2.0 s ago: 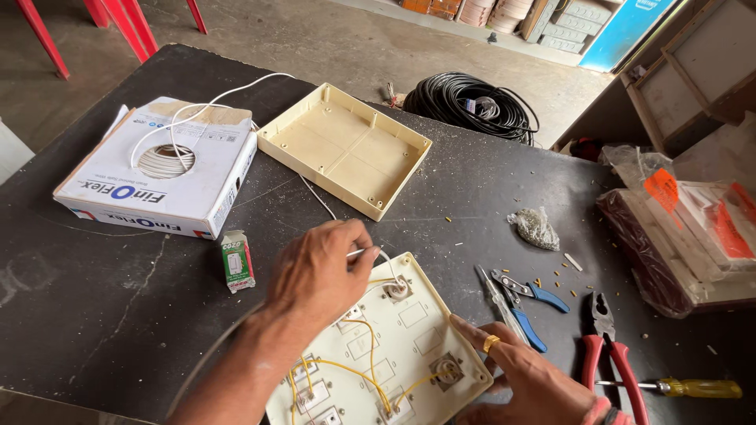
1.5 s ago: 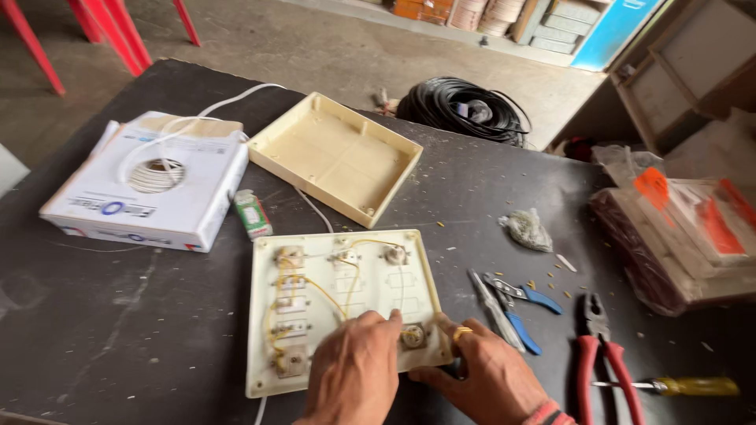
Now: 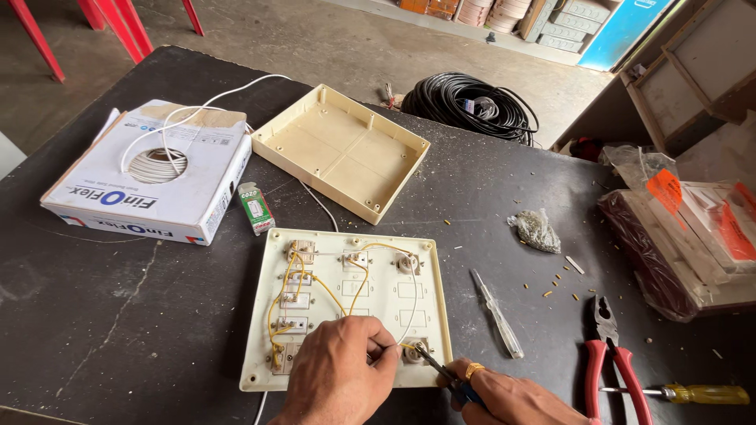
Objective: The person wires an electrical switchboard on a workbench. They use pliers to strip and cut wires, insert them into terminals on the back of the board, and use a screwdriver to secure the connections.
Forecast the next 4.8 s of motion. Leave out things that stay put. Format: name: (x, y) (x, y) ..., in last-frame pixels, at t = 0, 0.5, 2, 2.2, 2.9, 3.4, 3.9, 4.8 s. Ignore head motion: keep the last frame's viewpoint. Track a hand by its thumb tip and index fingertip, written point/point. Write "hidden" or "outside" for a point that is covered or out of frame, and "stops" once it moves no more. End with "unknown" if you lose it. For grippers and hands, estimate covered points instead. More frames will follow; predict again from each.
blue-handled wire stripper: (451, 377) (443, 371) (432, 371) (431, 371) (430, 370) (433, 365) (436, 367) (545, 323)
right hand: (461, 392)/(449, 348) (464, 401)/(455, 364) (458, 403)/(444, 370) (454, 401)/(440, 367) (445, 395)/(444, 358) (451, 386)/(449, 342) (452, 393)/(450, 354) (589, 391)/(643, 352)

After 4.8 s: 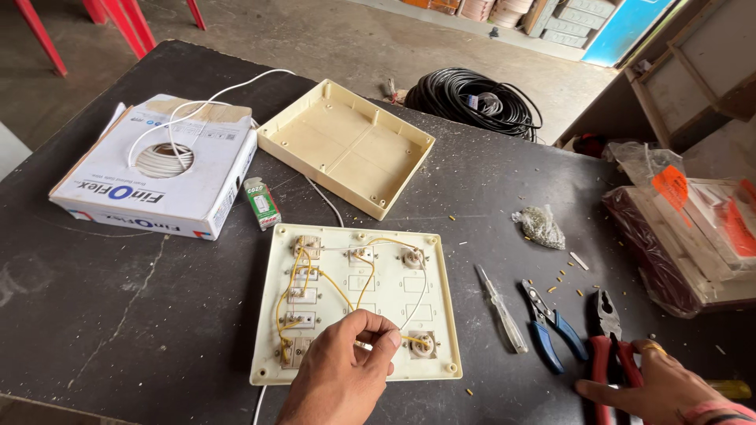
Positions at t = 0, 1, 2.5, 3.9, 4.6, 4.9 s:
blue-handled wire stripper: (547, 322) (547, 322) (547, 322) (551, 305) (487, 300) (486, 299)
red-handled pliers: (612, 344) (449, 357) (587, 283) (592, 306) stops
long white wire: (260, 404) (251, 410) (143, 352) (128, 266) stops
short white wire piece: (422, 294) (418, 289) hidden (464, 278) (438, 277) (437, 279)
left hand: (397, 336)/(388, 344) (400, 336)/(388, 343) (211, 95)/(210, 80) (447, 289)/(450, 281) (464, 273)/(468, 271) (463, 277)/(465, 273)
right hand: (584, 387)/(637, 348) (458, 391)/(469, 390) (569, 304)/(598, 322) (523, 312)/(519, 297) (477, 315)/(492, 285) (472, 315)/(487, 281)

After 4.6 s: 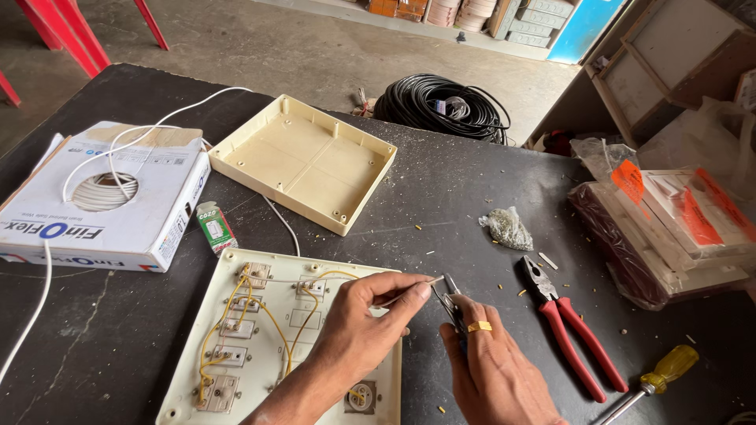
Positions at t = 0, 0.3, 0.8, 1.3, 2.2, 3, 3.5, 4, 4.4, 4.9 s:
cream switchboard panel with wiring: (289, 345) (289, 345) (289, 345) (289, 345) (289, 345) (289, 345) (289, 345) (322, 343) (331, 341) (332, 339)
blue-handled wire stripper: (454, 315) (453, 315) (447, 314) (444, 301) (453, 312) (446, 303) (453, 356) (437, 315) (456, 327) (446, 353)
short white wire piece: (402, 295) (401, 297) (396, 301) (395, 306) (401, 307) (396, 316) (381, 313) (370, 293) (378, 303) (373, 292)
left hand: (426, 290)/(433, 286) (426, 294)/(431, 288) (424, 296)/(426, 292) (423, 294)/(426, 292) (424, 301)/(431, 289) (425, 300)/(428, 292) (415, 306)/(418, 296) (378, 359)/(380, 350) (384, 368)/(387, 362) (380, 350)/(390, 349)
right hand: (446, 332)/(460, 298) (441, 331)/(455, 294) (437, 329)/(453, 306) (440, 312)/(432, 328) (438, 329)/(446, 302) (445, 311)/(444, 322) (419, 384)/(439, 377) (418, 317)/(434, 311) (449, 334)/(462, 302) (442, 349)/(437, 321)

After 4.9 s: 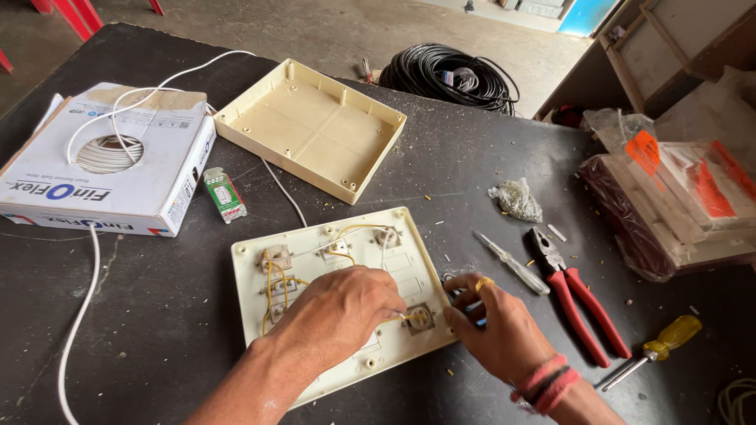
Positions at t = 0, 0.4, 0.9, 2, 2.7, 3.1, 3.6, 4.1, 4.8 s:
clear tester screwdriver: (513, 263) (513, 263) (513, 263) (471, 280) (460, 277) stops
left hand: (391, 312)/(400, 311) (380, 296)/(386, 309) (382, 299)/(388, 309) (380, 299)/(394, 301) (383, 302)/(393, 302) (381, 300)/(393, 302) (380, 301)/(393, 303) (413, 323)/(401, 307) (412, 309)/(407, 310)
right hand: (450, 313)/(445, 286) (438, 305)/(434, 290) (427, 308)/(424, 298) (473, 290)/(484, 239) (443, 292)/(460, 245) (440, 294)/(446, 240) (456, 289)/(454, 230) (442, 290)/(452, 235) (432, 280)/(459, 229)

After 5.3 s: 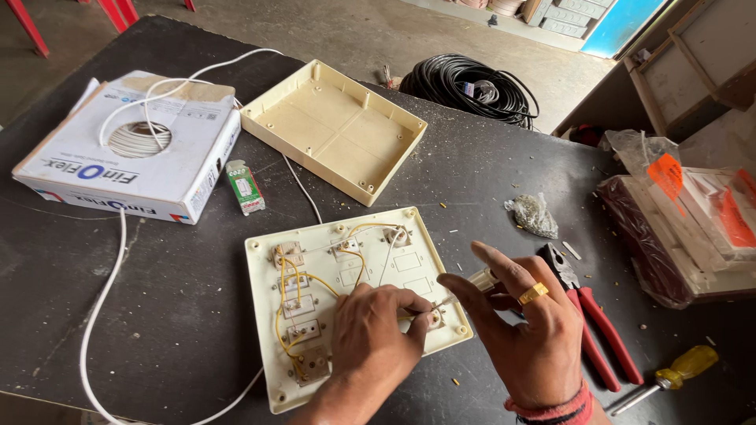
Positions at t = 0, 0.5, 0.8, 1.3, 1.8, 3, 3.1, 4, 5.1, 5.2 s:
clear tester screwdriver: (475, 284) (473, 285) (470, 288) (463, 286) (466, 281) (465, 283) (487, 276) (468, 326) (480, 325) (482, 326)
short white wire piece: (385, 264) (383, 260) (382, 260) (382, 261) (384, 260) (385, 259) (384, 258) (392, 247) (393, 258) (394, 256)
left hand: (424, 318)/(423, 309) (427, 319)/(424, 320) (427, 318)/(424, 319) (431, 319)/(426, 318) (430, 319)/(426, 318) (429, 318)/(426, 318) (433, 321)/(429, 310) (387, 298)/(408, 299) (407, 311)/(406, 317) (407, 312)/(404, 317)
right hand: (449, 288)/(480, 247) (455, 289)/(472, 245) (449, 297)/(462, 248) (463, 303)/(465, 237) (485, 293)/(476, 249) (487, 292)/(478, 254) (517, 278)/(509, 241) (422, 328)/(421, 306) (442, 321)/(455, 312) (446, 324)/(459, 317)

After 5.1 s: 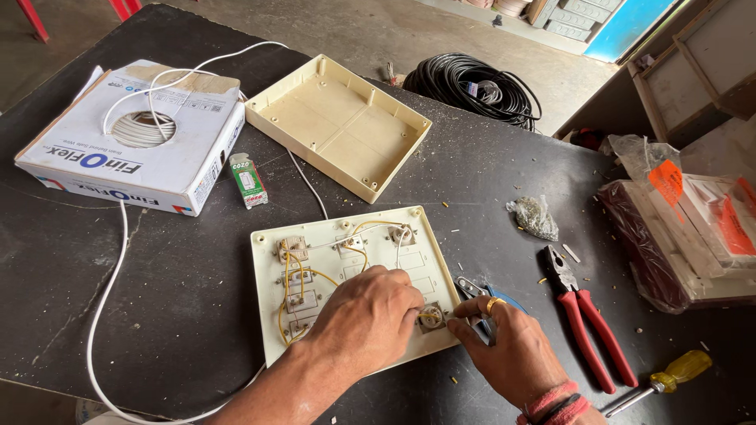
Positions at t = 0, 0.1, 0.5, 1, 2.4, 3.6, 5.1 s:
left hand: (409, 310)/(408, 316) (409, 311)/(406, 316) (414, 315)/(411, 314) (417, 316)/(413, 314) (419, 314)/(408, 314) (420, 321)/(412, 315) (426, 311)/(430, 304)

